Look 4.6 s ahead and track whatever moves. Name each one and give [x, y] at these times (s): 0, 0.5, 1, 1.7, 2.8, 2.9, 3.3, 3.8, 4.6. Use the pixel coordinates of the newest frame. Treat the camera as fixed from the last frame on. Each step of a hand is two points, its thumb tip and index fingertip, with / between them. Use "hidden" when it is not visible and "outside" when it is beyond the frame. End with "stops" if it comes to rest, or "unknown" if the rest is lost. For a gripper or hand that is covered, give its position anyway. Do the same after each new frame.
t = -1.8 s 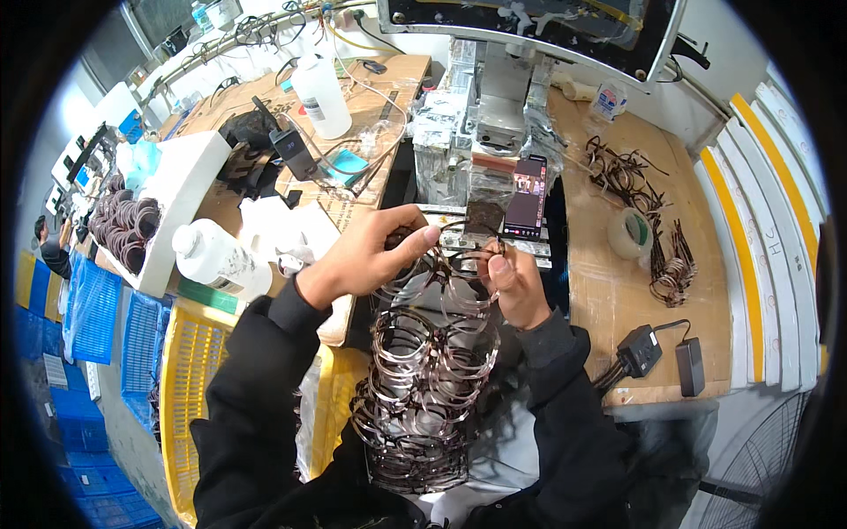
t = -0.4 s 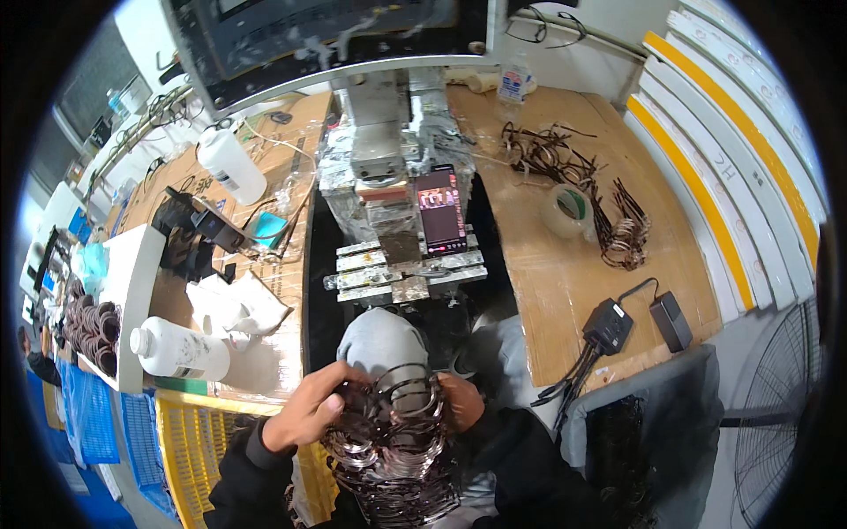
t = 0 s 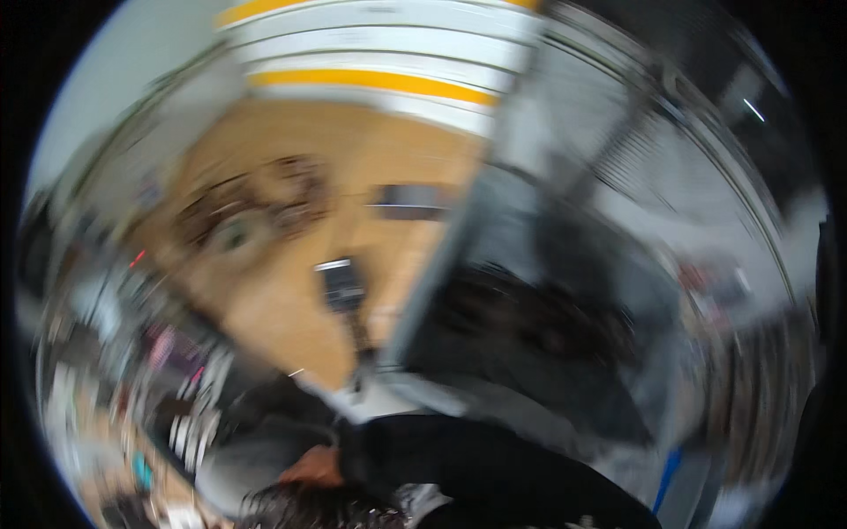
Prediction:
stack of brown eyeglass frames: [318, 510] hidden hidden hidden [295, 487] [295, 490] [291, 494] [297, 500] [298, 498]
left hand: [266, 496]/[268, 476] [252, 453]/[237, 442] [266, 429]/[241, 413] [254, 438]/[232, 426] [235, 440]/[222, 434] [234, 442]/[221, 437] [225, 449]/[215, 447] [216, 453]/[211, 455] [219, 451]/[219, 457]
right hand: [308, 483]/[285, 474] [579, 353]/[577, 348] [614, 361]/[625, 363] [592, 357]/[604, 380] [602, 364]/[625, 381] [595, 370]/[615, 380] [500, 342]/[519, 323] [481, 337]/[501, 320] [462, 344]/[486, 323]

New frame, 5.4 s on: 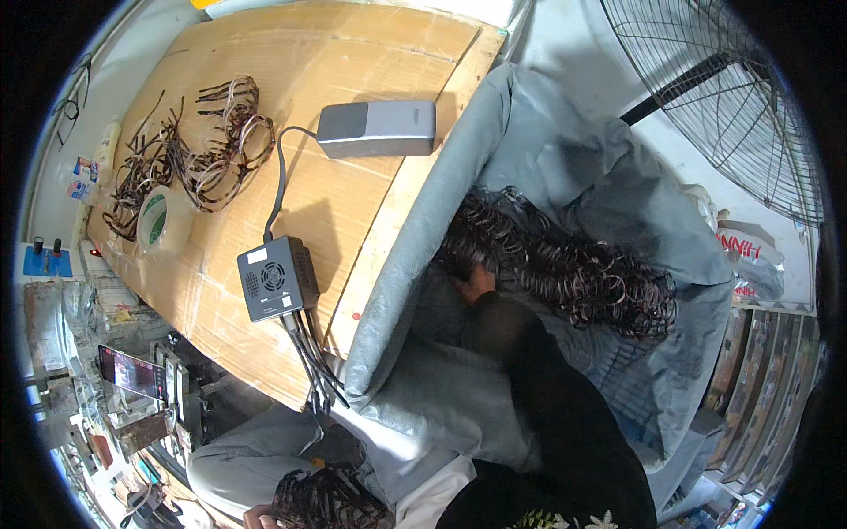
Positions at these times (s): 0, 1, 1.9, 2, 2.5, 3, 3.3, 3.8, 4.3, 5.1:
stack of brown eyeglass frames: [324, 503] [317, 499] [266, 517] stops
large bundle of brown eyeglass frames: [487, 238] [530, 204] [688, 321] [657, 360] [480, 415] [449, 409] [435, 427] [451, 453] [461, 414] [499, 474]
left hand: outside/[276, 522] [268, 510]/[256, 500] [463, 512]/[442, 456] [534, 443]/[513, 385] [472, 389]/[465, 343] [416, 440]/[414, 402] [414, 439]/[415, 405] [407, 414]/[416, 386] [382, 319]/[402, 304] [316, 490]/[410, 407]
right hand: [452, 282]/[467, 261] [532, 274]/[529, 232] [643, 411]/[643, 352] [609, 431]/[609, 375] [467, 490]/[440, 454] [397, 472]/[375, 438] [412, 476]/[392, 444] [432, 474]/[415, 446] [445, 474]/[431, 448] [449, 494]/[428, 452]

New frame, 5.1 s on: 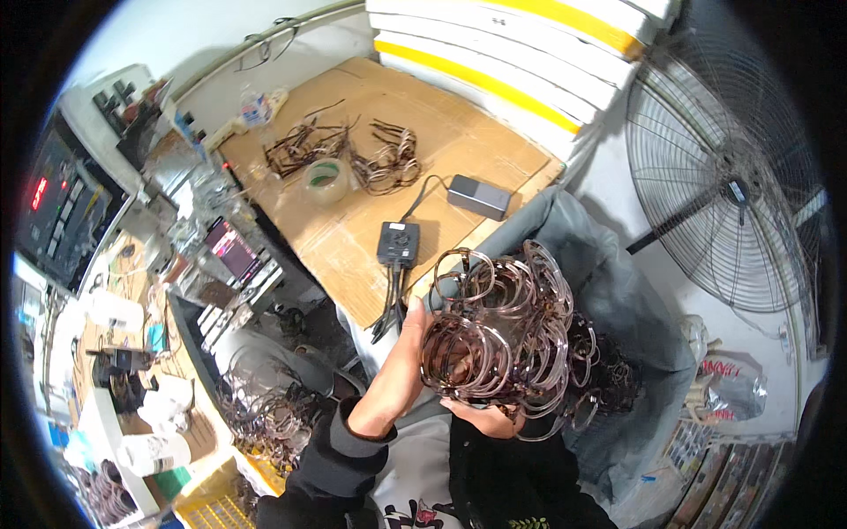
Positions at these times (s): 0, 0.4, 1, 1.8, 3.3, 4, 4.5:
large bundle of brown eyeglass frames: [500, 337] [407, 315] [322, 343] [339, 347] [381, 429] [191, 329] [165, 326]
left hand: [417, 298]/[459, 311] [285, 353]/[352, 328] [345, 424]/[321, 386] [371, 420]/[352, 378] [389, 510]/[398, 477] [156, 426]/[157, 374] [173, 381]/[181, 360]
right hand: [446, 410]/[443, 375] [379, 414]/[365, 364] [328, 430]/[312, 410] [378, 458]/[371, 421] [320, 332]/[331, 391] [271, 393]/[259, 378] [290, 400]/[284, 371]

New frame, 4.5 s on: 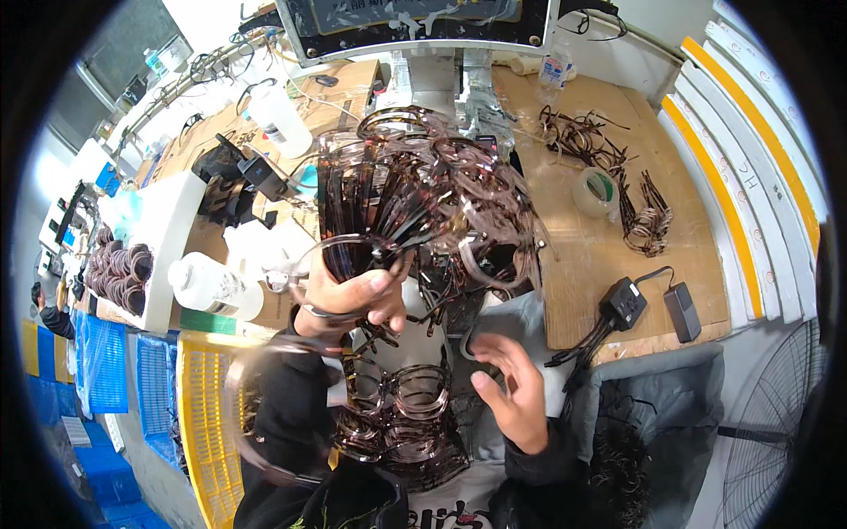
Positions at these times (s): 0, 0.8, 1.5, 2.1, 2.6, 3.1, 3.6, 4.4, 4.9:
stack of brown eyeglass frames: [401, 423] [401, 423] [401, 423] [401, 423] [401, 423] [401, 423] [401, 423] [401, 423] [409, 402]
large bundle of brown eyeglass frames: [423, 205] [408, 229] [396, 233] [419, 231] [422, 291] [401, 325] [399, 352] [428, 326] [427, 301]
left hand: [386, 277]/[401, 254] [396, 311]/[380, 241] [377, 295]/[379, 286] [344, 301]/[347, 287] [361, 359]/[376, 285] [265, 315]/[288, 261] [366, 281]/[368, 297] [412, 266]/[404, 250] [365, 426]/[351, 386]
right hand: [479, 378]/[483, 341] [479, 289]/[480, 293] [440, 254]/[418, 250] [456, 283]/[453, 262] [472, 301]/[468, 270] [484, 317]/[449, 301] [444, 335]/[427, 320] [449, 280]/[451, 270] [512, 262]/[512, 260]

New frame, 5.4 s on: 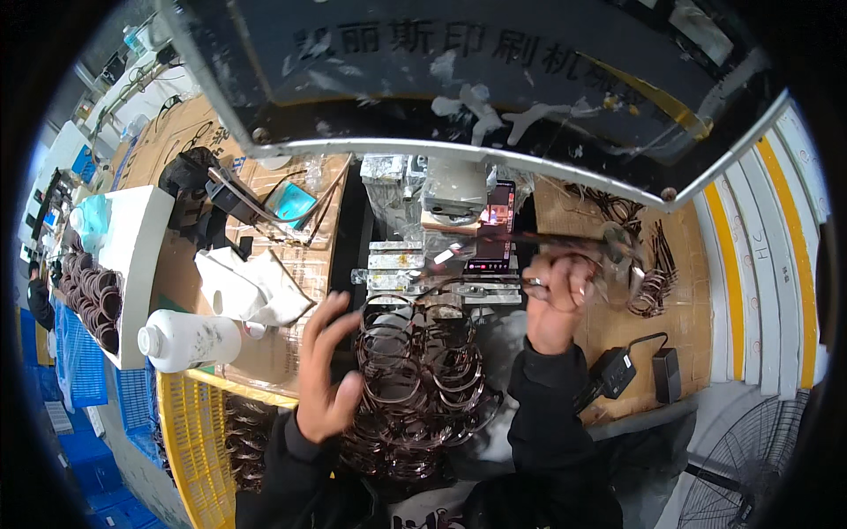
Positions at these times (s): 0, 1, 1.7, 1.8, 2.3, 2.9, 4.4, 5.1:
tortoiseshell eyeglass frame: [549, 264] [499, 261] [317, 308] [319, 308] [297, 320] [319, 325] [315, 298] hidden
tortoiseshell eyeglass frame: hidden hidden [421, 293] [424, 292] [570, 282] [494, 234] hidden hidden
tortoiseshell eyeglass frame: hidden hidden hidden hidden hidden hidden [519, 235] [446, 294]
left hand: [358, 374]/[350, 320] [416, 360]/[388, 265] [355, 308]/[327, 258] [355, 309]/[329, 258] [328, 318]/[293, 270] [276, 324]/[319, 264] [349, 302]/[325, 251] [305, 294]/[372, 253]
right hand: [558, 262]/[558, 257] [503, 253]/[494, 235] [449, 285]/[466, 290] [451, 292]/[461, 291] [571, 275]/[558, 260] [505, 219]/[491, 209] [535, 246]/[528, 233] [496, 275]/[494, 261]

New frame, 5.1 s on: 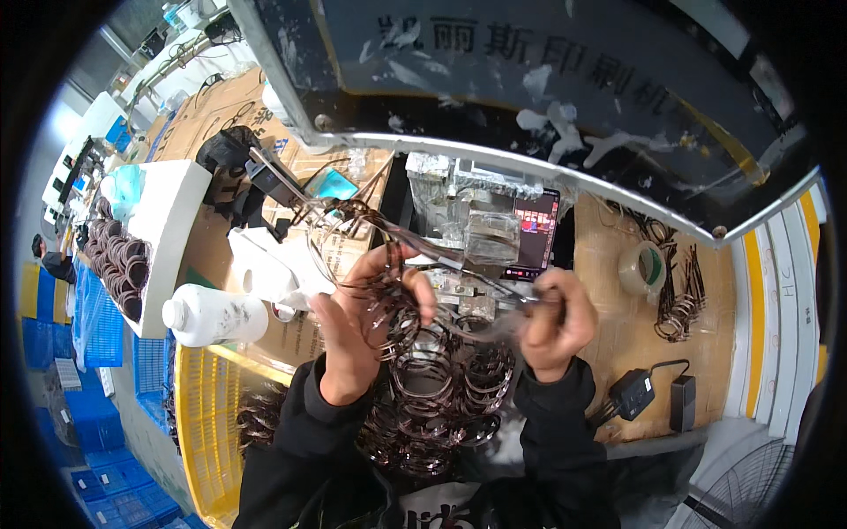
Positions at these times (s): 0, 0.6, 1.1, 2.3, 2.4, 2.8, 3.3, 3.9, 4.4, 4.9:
tortoiseshell eyeglass frame: hidden [513, 356] [544, 232] hidden hidden hidden hidden hidden hidden hidden
tortoiseshell eyeglass frame: hidden hidden hidden [496, 394] [508, 407] [554, 240] [549, 226] hidden hidden hidden
tortoiseshell eyeglass frame: hidden hidden hidden hidden hidden hidden hidden [473, 433] [637, 352] [547, 231]
left hand: [346, 285]/[415, 249] [388, 273]/[368, 229] [380, 291]/[361, 238] [403, 272]/[382, 234] [402, 273]/[382, 234] [374, 283]/[357, 237] [279, 282]/[374, 238] [409, 296]/[369, 236] [385, 278]/[356, 233] [375, 290]/[350, 257]
right hand: [535, 284]/[534, 270] [551, 347]/[550, 340] [554, 226]/[543, 210] [543, 377]/[545, 374] [560, 373]/[562, 369] [565, 233]/[559, 224] [549, 244]/[552, 229] [494, 430]/[502, 408] [610, 338]/[610, 332] [549, 220]/[542, 214]

